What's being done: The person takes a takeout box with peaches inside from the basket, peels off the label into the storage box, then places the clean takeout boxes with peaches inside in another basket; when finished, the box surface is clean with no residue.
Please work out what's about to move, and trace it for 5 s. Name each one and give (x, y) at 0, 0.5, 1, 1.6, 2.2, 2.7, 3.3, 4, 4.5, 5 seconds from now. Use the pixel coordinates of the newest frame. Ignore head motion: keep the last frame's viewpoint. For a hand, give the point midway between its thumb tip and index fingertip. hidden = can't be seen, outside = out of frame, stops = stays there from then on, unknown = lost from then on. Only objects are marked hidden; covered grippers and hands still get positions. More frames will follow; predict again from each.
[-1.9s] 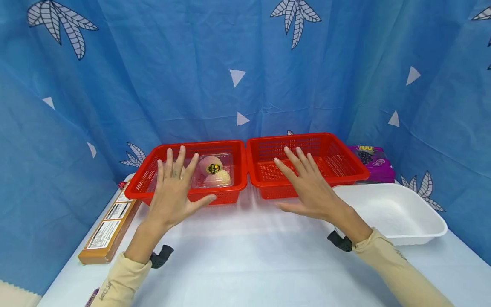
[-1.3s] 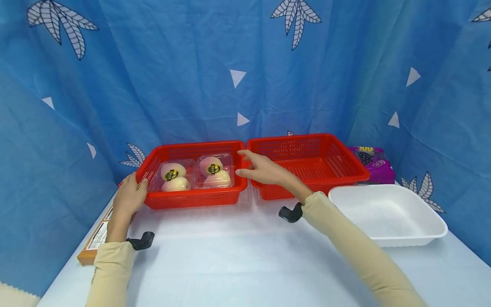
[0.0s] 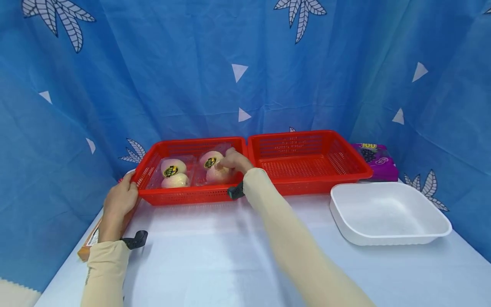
clear plastic box of peaches: (216, 167) (217, 150) (242, 200) (257, 227) (258, 220) (258, 221) (258, 221) (258, 220) (257, 220) hidden
black and yellow sticker label: (210, 162) (214, 147) (251, 196) (264, 216) (264, 210) (264, 210) (262, 209) (262, 207) (290, 190) (347, 196)
left hand: (129, 175) (131, 174) (132, 174) (131, 174) (168, 161) (244, 215) (243, 216) unknown
right hand: (221, 161) (227, 137) (252, 173) (262, 200) (269, 193) (270, 210) (269, 213) (264, 198) (297, 187) (346, 197)

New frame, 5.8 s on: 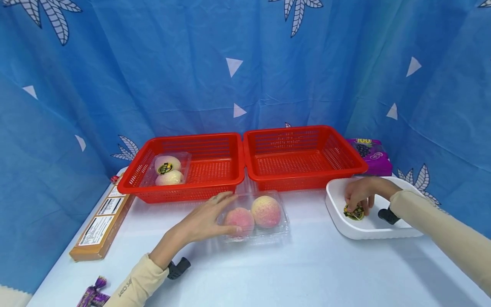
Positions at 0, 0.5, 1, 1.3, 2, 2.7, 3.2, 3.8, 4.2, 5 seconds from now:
clear plastic box of peaches: hidden hidden (253, 217) (253, 217) (254, 218) (261, 228) (275, 234) (309, 158) (312, 136) (313, 150)
right hand: (352, 212) (351, 210) (342, 209) (321, 199) (273, 197) (285, 214) (298, 222) (338, 151) (330, 123) (326, 143)

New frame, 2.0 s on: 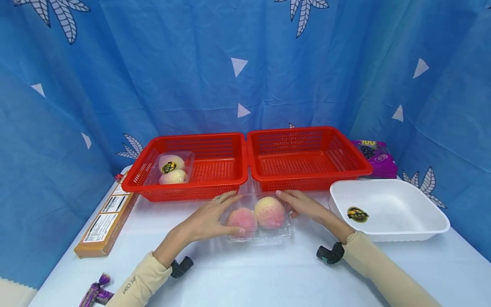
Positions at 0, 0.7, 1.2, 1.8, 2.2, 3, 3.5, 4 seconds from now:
clear plastic box of peaches: (257, 218) (264, 228) (278, 235) (313, 159) (317, 137) (317, 151) stops
left hand: (243, 214) (241, 213) (257, 164) (258, 166) unknown
right hand: (276, 198) (289, 215) (301, 223) (343, 153) (335, 124) (330, 144) (338, 160) (332, 151)

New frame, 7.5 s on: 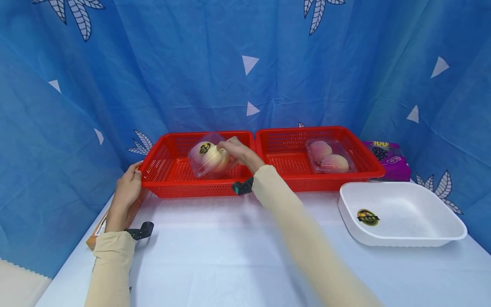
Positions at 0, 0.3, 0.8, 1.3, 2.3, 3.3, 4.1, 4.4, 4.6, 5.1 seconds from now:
clear plastic box of peaches: (210, 156) (216, 145) (251, 195) (270, 221) (270, 216) stops
black and yellow sticker label: (205, 148) (218, 138) (257, 189) (275, 214) (275, 206) stops
left hand: (135, 164) (136, 163) (135, 164) (135, 165) (240, 186) (258, 207) (258, 206) unknown
right hand: (218, 148) (236, 133) (273, 170) (287, 196) (286, 197) (277, 205) (274, 198) stops

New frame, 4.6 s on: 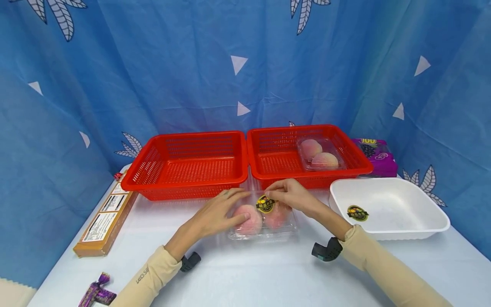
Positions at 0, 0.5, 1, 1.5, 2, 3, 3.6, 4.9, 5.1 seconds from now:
black and yellow sticker label: (265, 205) (265, 204) (294, 196) (373, 200) (384, 209) (388, 213) stops
right hand: (265, 196) (266, 199) (295, 189) (372, 197) (385, 206) (386, 209) (347, 192) (288, 202) (292, 207)

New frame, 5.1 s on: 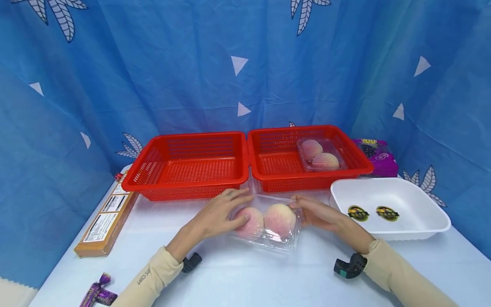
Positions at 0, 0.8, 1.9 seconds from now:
clear plastic box of peaches: (266, 223) (302, 207) hidden
left hand: (251, 208) (251, 168) unknown
right hand: (293, 208) (340, 195) unknown

